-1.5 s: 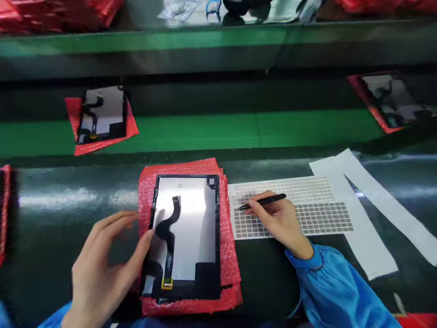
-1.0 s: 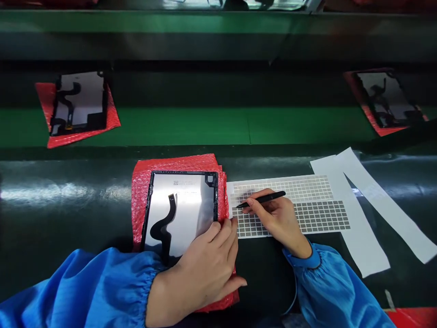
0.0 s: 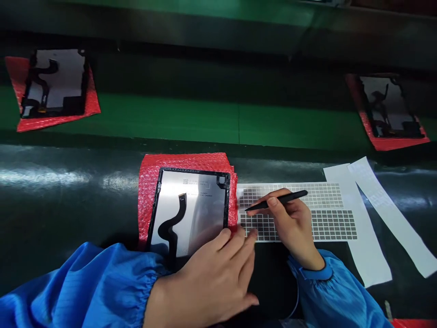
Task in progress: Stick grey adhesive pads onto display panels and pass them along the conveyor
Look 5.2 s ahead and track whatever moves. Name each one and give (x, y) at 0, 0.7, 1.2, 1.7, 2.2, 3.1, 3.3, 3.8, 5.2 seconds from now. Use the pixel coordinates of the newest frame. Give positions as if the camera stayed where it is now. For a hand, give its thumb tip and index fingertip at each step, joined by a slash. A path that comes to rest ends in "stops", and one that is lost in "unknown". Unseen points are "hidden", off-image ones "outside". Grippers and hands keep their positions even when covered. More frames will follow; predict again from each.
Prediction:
black tweezers: (278, 200) (258, 204) (259, 205) (259, 205) (273, 188) (272, 190) (273, 187) (238, 190) (183, 185)
small grey adhesive pad: (243, 211) (222, 217) (223, 216) hidden hidden hidden hidden hidden hidden
small grey adhesive pad: hidden hidden hidden hidden hidden hidden (242, 196) (196, 205) (152, 196)
left hand: (259, 299)/(252, 246) (224, 256)/(227, 227) (223, 256)/(227, 226) (222, 251)/(225, 218) (235, 254)/(232, 223) unknown
right hand: (269, 195)/(265, 199) (245, 202)/(244, 204) (244, 202)/(244, 205) (246, 202)/(245, 204) (258, 187)/(259, 188) (256, 189)/(256, 190) (259, 185)/(259, 189) (224, 182)/(225, 191) (166, 181)/(173, 186)

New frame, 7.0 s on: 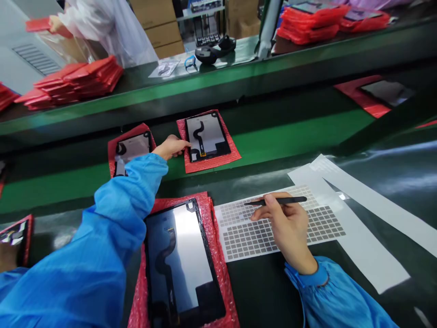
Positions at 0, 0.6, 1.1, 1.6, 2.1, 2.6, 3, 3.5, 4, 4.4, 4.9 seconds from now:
black tweezers: (277, 201) (249, 215) (244, 219) (243, 220) (235, 209) (216, 203) (217, 203) (218, 202) (241, 209) stops
display panel on red bubble wrap: (241, 148) (210, 194) (173, 250) (174, 239) stops
small grey adhesive pad: hidden hidden hidden hidden (214, 226) (197, 222) stops
right hand: (264, 193)/(264, 199) (235, 214)/(238, 216) (229, 221)/(234, 222) (228, 224)/(232, 223) (224, 206)/(229, 211) (207, 203)/(213, 207) (209, 204)/(211, 206) (211, 203)/(213, 204) (230, 211)/(230, 209) stops

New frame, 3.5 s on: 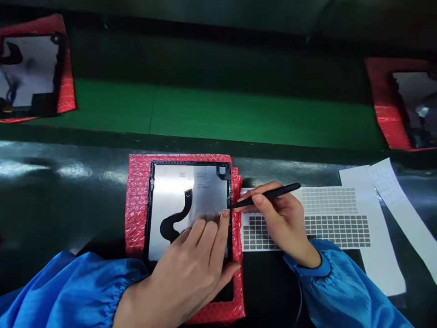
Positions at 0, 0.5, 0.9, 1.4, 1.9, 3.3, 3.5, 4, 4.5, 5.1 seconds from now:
black tweezers: (267, 196) (284, 206) (281, 206) (280, 205) (288, 196) (175, 183) (177, 181) (287, 195) (340, 208) (347, 217)
display panel on red bubble wrap: (189, 225) (189, 225) (189, 225) (189, 225) (189, 225) (189, 225) (189, 225) (180, 237) (186, 161) (194, 62)
small grey adhesive pad: hidden hidden hidden (245, 207) (236, 204) (145, 195) (144, 194) (149, 199) (162, 114) hidden
left hand: (233, 256)/(228, 215) (258, 274)/(257, 236) (257, 273)/(254, 226) (259, 269)/(253, 226) (254, 282)/(254, 245) (184, 250)/(197, 224) (187, 256)/(197, 223) (144, 198)/(132, 211) (170, 116)/(146, 95) (244, 85)/(234, 82)
right hand: (255, 194)/(254, 194) (266, 204)/(265, 201) (263, 206)/(262, 201) (262, 205)/(261, 201) (268, 188)/(267, 193) (159, 181)/(165, 185) (160, 178)/(167, 183) (276, 186)/(274, 190) (328, 198)/(319, 199) (334, 207)/(325, 208)

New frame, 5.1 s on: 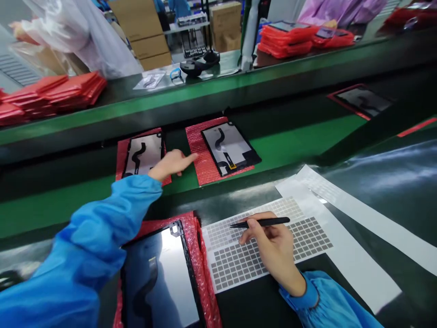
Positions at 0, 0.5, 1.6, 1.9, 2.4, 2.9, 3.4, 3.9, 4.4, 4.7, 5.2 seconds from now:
black tweezers: (261, 222) (261, 226) (231, 247) (230, 247) (228, 244) (215, 236) (208, 236) (209, 235) (210, 235) (225, 224) (226, 232)
display panel on red bubble wrap: (230, 148) (222, 149) (160, 296) (159, 285) stops
left hand: (186, 150)/(182, 149) (204, 137)/(202, 136) outside/(84, 284) outside/(212, 310) outside/(214, 289) unknown
right hand: (248, 218)/(248, 220) (249, 220)/(248, 222) (216, 252)/(221, 251) (215, 250)/(221, 250) (214, 249)/(219, 251) (204, 236)/(212, 237) (197, 236)/(204, 238) (198, 235)/(204, 238) (200, 235)/(204, 238) (213, 224)/(216, 227) (213, 237)/(215, 235)

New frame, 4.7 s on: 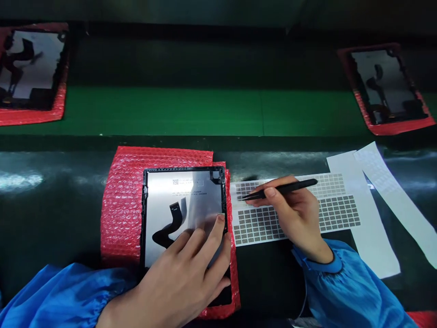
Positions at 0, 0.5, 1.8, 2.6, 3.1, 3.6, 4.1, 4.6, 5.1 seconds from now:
black tweezers: (280, 190) (268, 197) (191, 204) (167, 190) (169, 190) (240, 214) (274, 227) (355, 201) (349, 203)
display panel on red bubble wrap: (185, 231) (185, 231) (185, 231) (185, 231) (185, 231) (169, 245) (194, 248) (173, 73) (155, 76)
display panel on red bubble wrap: (385, 85) (385, 85) (385, 85) (385, 85) (385, 85) (385, 85) (385, 85) (385, 85) (298, 74)
small grey adhesive pad: hidden (236, 204) (145, 222) (140, 206) (131, 207) hidden hidden hidden hidden
left hand: (227, 270)/(230, 236) (249, 259)/(241, 221) (192, 273)/(199, 230) (189, 260)/(199, 229) (180, 268)/(187, 233) (110, 220)/(114, 231) (172, 217)/(166, 197) (151, 41)/(150, 50) (249, 91)/(238, 93)
right hand: (263, 187)/(262, 190) (249, 199)/(250, 197) (175, 200)/(178, 201) (153, 188)/(161, 193) (155, 186)/(163, 190) (237, 208)/(233, 208) (274, 217)/(266, 217) (353, 190)/(338, 192) (342, 192)/(328, 194)

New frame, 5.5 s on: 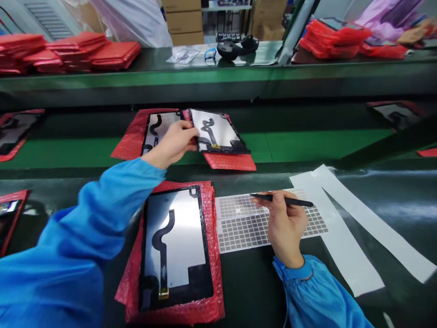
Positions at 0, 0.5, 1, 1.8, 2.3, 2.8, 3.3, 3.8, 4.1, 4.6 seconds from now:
black tweezers: (282, 200) (249, 215) (237, 226) (236, 214) (216, 190) (217, 191) (217, 190) (241, 201) (240, 209) (242, 210)
display panel on red bubble wrap: (216, 132) (165, 231) (169, 223) stops
small grey adhesive pad: hidden hidden hidden (216, 230) (197, 207) stops
left hand: (203, 134)/(198, 131) (137, 253)/(120, 251) (128, 262)/(124, 253) outside/(225, 258) (204, 245)/(204, 215) (205, 246)/(203, 214) (205, 244)/(199, 210) (227, 268)/(224, 230) (228, 289)/(225, 237) (228, 289)/(224, 238)
right hand: (277, 192)/(272, 194) (237, 212)/(239, 214) (223, 227)/(225, 229) (228, 214)/(228, 218) (207, 189)/(212, 194) (208, 191)/(210, 194) (208, 191)/(211, 193) (229, 202)/(231, 202) (227, 210)/(228, 210) (229, 212)/(230, 210)

